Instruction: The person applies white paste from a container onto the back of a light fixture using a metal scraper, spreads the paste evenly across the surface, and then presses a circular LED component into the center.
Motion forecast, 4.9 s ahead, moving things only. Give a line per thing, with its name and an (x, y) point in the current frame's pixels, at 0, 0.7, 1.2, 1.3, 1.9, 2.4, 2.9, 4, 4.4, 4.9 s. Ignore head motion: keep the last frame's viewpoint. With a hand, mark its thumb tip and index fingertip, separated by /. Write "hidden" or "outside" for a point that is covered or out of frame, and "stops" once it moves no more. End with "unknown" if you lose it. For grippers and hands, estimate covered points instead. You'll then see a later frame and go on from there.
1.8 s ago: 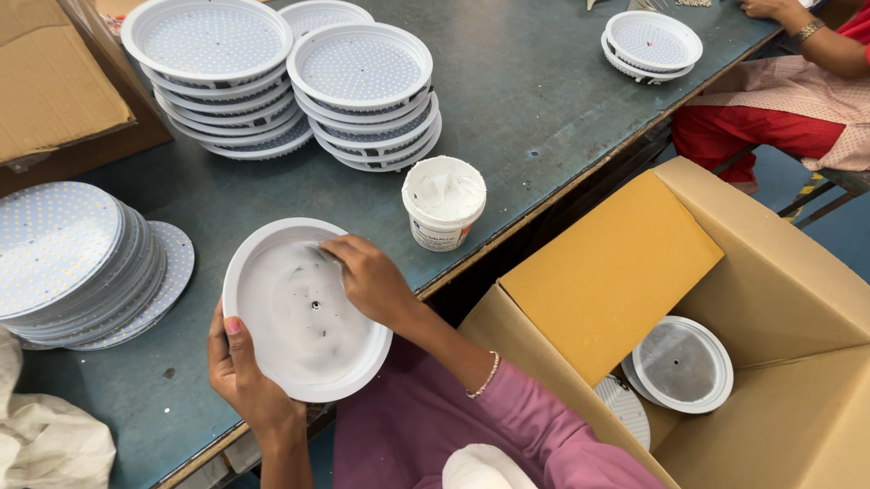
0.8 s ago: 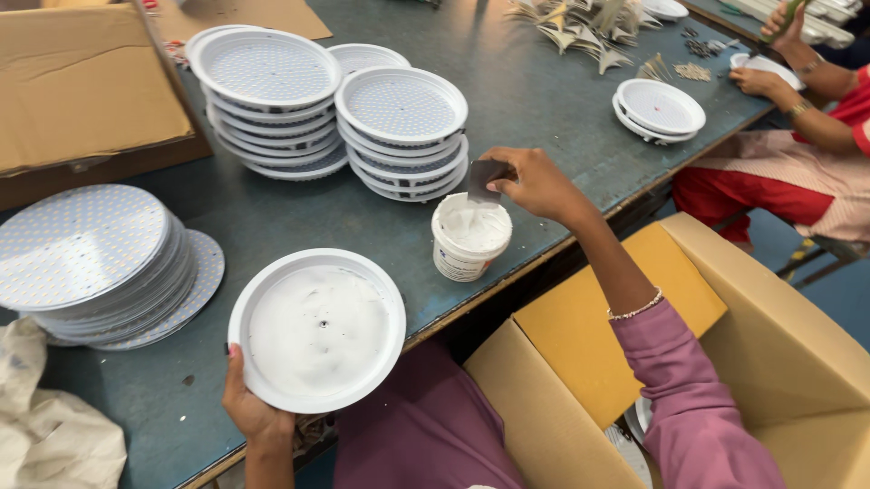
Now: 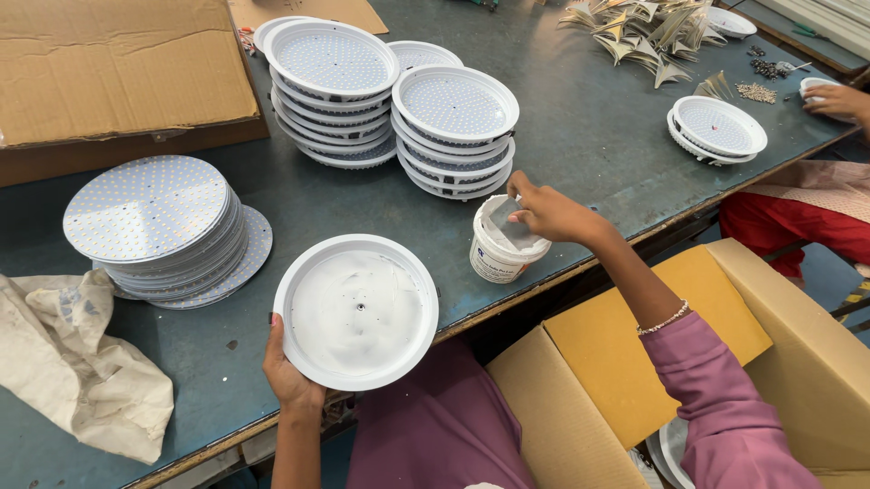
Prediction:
white round light housing: (356, 312) (326, 325) (279, 349) (271, 354) (251, 363) (236, 377) (252, 374) (274, 336) stops
metal scraper: (508, 217) (525, 200) (382, 275) (370, 268) (366, 267) (349, 349) (388, 346) (407, 290) (410, 290) (423, 283)
round LED board: (145, 208) (145, 208) (145, 208) (145, 208) (145, 208) (145, 208) (145, 208) (154, 204) (170, 222) (156, 184)
left hand: (275, 321)/(297, 298) (272, 319)/(297, 296) (278, 313)/(294, 293) (277, 314)/(294, 293) (274, 311)/(292, 290) (269, 313)/(287, 289) (270, 307)/(288, 285) (233, 192)/(140, 152) (253, 215)/(171, 170) (148, 206)/(146, 217)
right hand: (509, 217)/(513, 194) (526, 205)/(542, 183) (397, 277)/(398, 265) (390, 282)/(379, 268) (379, 271)/(361, 260) (355, 347)/(332, 347) (408, 342)/(377, 342) (430, 293)/(400, 269) (434, 294)/(403, 263) (428, 285)/(420, 249)

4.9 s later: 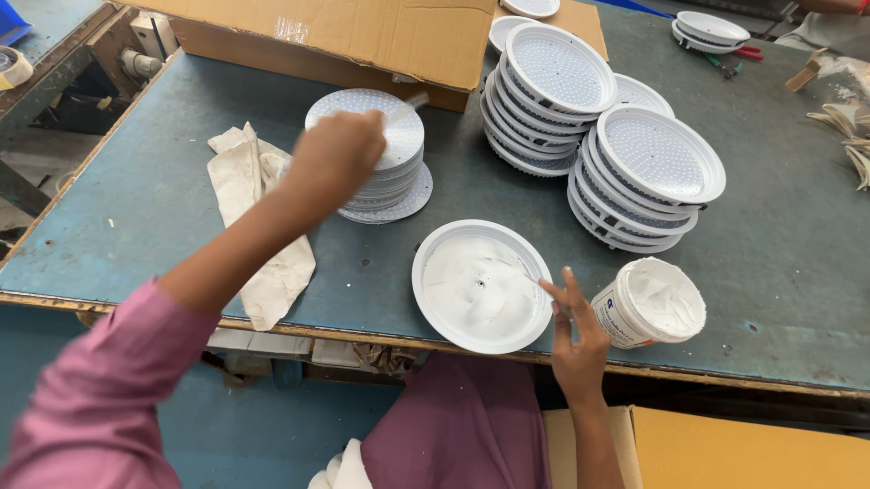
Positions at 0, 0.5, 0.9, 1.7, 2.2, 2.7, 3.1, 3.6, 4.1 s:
metal scraper: (555, 299) (555, 257) (566, 276) (455, 334) (434, 358) (470, 361) (486, 342) (502, 365) (499, 358)
round LED board: (387, 120) (464, 314) (464, 332) (466, 318) (464, 324) (461, 340) (452, 355) (470, 371) (466, 366)
left hand: (372, 134)/(365, 142) (388, 273)/(418, 281) (383, 295)/(458, 290) (388, 302)/(456, 293) (390, 309)/(462, 301) (389, 316)/(462, 307) (377, 330)/(459, 319) (404, 338)/(475, 336) (397, 335)/(470, 329)
right hand: (557, 303)/(568, 266) (561, 272)/(583, 239) (568, 291)/(592, 254) (478, 347)/(466, 319) (460, 377)/(436, 341) (496, 380)/(495, 330) (505, 328)/(530, 296) (497, 296)/(498, 319) (508, 299)/(512, 283)

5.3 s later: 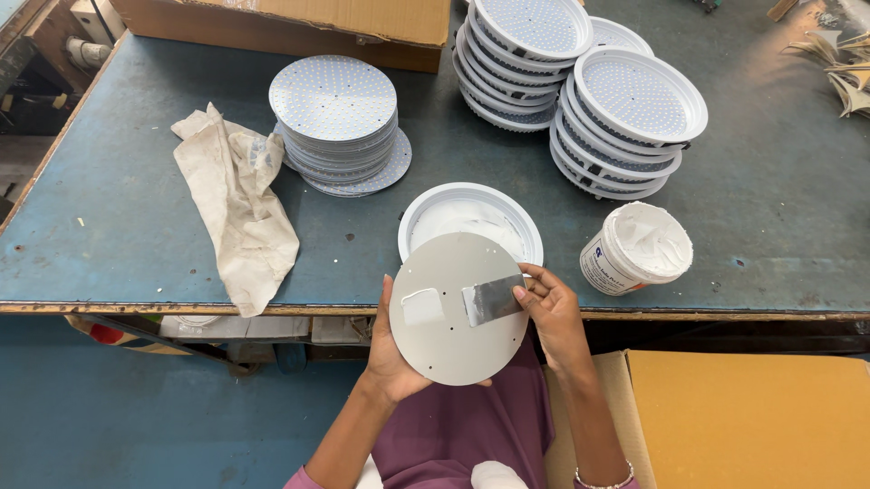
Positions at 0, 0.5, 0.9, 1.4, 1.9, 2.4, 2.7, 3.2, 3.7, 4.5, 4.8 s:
metal scraper: (495, 300) (494, 300) (490, 302) (491, 301) (491, 284) (499, 280) (513, 287) (521, 306) (648, 226) (684, 201) (685, 200)
round LED board: (459, 308) (457, 308) (454, 309) (456, 309) (455, 295) (457, 295) (451, 296) (459, 303) (459, 306) (491, 299) (516, 290)
left hand: (381, 277)/(457, 272) (378, 277)/(455, 274) (370, 276)/(456, 271) (383, 282)/(458, 276) (381, 275)/(452, 267) (389, 274)/(452, 269) (383, 272)/(454, 267) (391, 276)/(461, 271) (385, 286)/(453, 274) (423, 275)/(487, 268) (447, 258)/(511, 254)
right hand: (514, 289)/(512, 267) (514, 291)/(513, 270) (510, 291)/(510, 271) (511, 290)/(512, 271) (505, 289)/(514, 268) (513, 290)/(516, 278) (526, 299)/(533, 289) (524, 311)/(529, 303) (657, 234)/(646, 215) (683, 208)/(676, 197) (683, 204)/(678, 194)

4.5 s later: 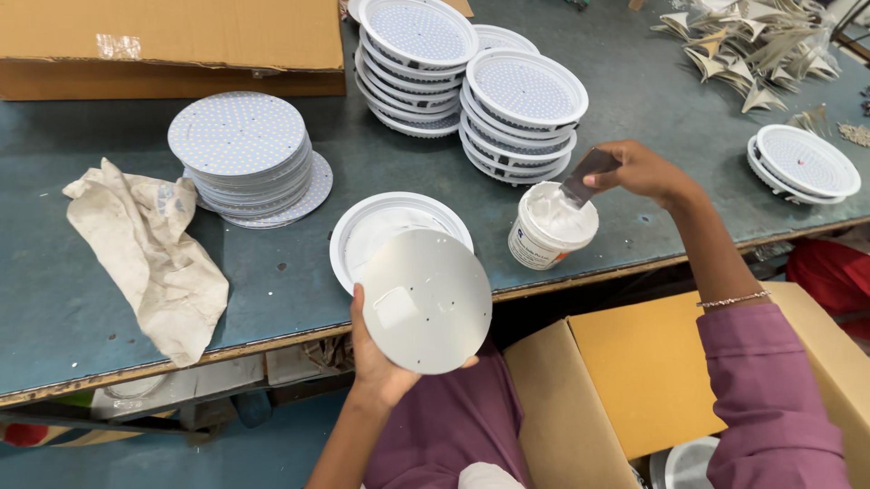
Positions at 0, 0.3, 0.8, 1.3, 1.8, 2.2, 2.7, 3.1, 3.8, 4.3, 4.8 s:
metal scraper: (589, 177) (589, 175) (554, 160) (468, 233) (420, 311) (451, 298) (453, 304) (456, 298) (473, 352) (508, 275) (485, 295)
round LED board: (426, 300) (448, 287) (456, 286) (453, 288) (445, 288) (454, 301) (453, 306) (455, 311) (453, 318) (442, 310) (442, 313)
left hand: (352, 289)/(419, 270) (375, 269)/(440, 253) (385, 268)/(452, 250) (376, 272)/(442, 251) (377, 274)/(442, 263) (391, 278)/(454, 266) (397, 284)/(457, 278) (397, 283)/(458, 279) (389, 285)/(455, 276) (373, 283)/(443, 271) (374, 286)/(434, 274)
right hand: (588, 183)/(581, 175) (587, 180)/(582, 171) (559, 166)/(551, 152) (475, 237)/(461, 225) (455, 334)/(422, 310) (460, 306)/(439, 290) (464, 313)/(429, 296) (466, 308)/(434, 289) (476, 368)/(450, 340) (495, 278)/(483, 266) (501, 307)/(472, 285)

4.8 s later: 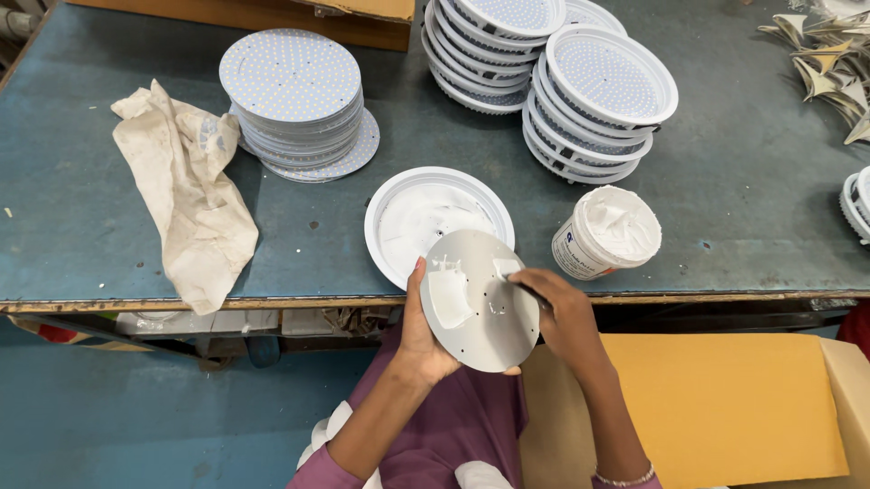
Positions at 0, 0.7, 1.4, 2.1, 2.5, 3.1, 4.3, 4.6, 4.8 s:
metal scraper: (527, 289) (566, 277) (552, 246) (526, 249) (544, 246) (505, 253) (501, 276) (452, 289) (441, 316)
round LED board: (480, 300) (490, 291) (483, 279) (483, 284) (479, 274) (477, 280) (437, 258) (418, 256) (421, 249)
left hand: (415, 260)/(477, 258) (426, 263)/(496, 259) (432, 274)/(489, 267) (446, 287)/(486, 283) (435, 280)/(481, 270) (446, 291)/(484, 283) (378, 278)/(423, 239) (369, 286)/(414, 247) (368, 279)/(412, 244)
right hand: (542, 305)/(515, 277) (555, 279)/(551, 262) (543, 245)/(545, 238) (515, 243)/(516, 239) (529, 244)/(530, 237) (498, 252)/(500, 245) (497, 279)/(497, 264) (464, 307)/(455, 278) (449, 341)/(447, 303)

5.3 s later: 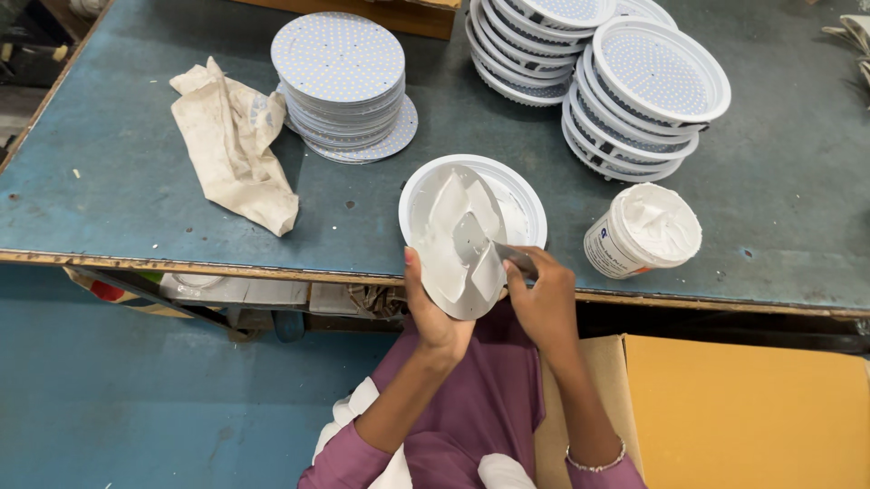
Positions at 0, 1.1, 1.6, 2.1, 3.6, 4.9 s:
metal scraper: (514, 259) (500, 251) (509, 217) (465, 298) (481, 300) (586, 225)
round LED board: (458, 242) (468, 255) (495, 266) (483, 261) (461, 255) (483, 228)
left hand: (404, 255)/(445, 224) (410, 257)/(458, 228) (432, 252)/(488, 233) (421, 250)/(472, 231) (392, 237)/(454, 215) (507, 285)/(504, 227)
right hand: (508, 262)/(510, 248) (509, 258)/(492, 238) (516, 228)/(502, 212) (494, 315)/(468, 281) (493, 314)/(460, 285) (584, 229)/(585, 213)

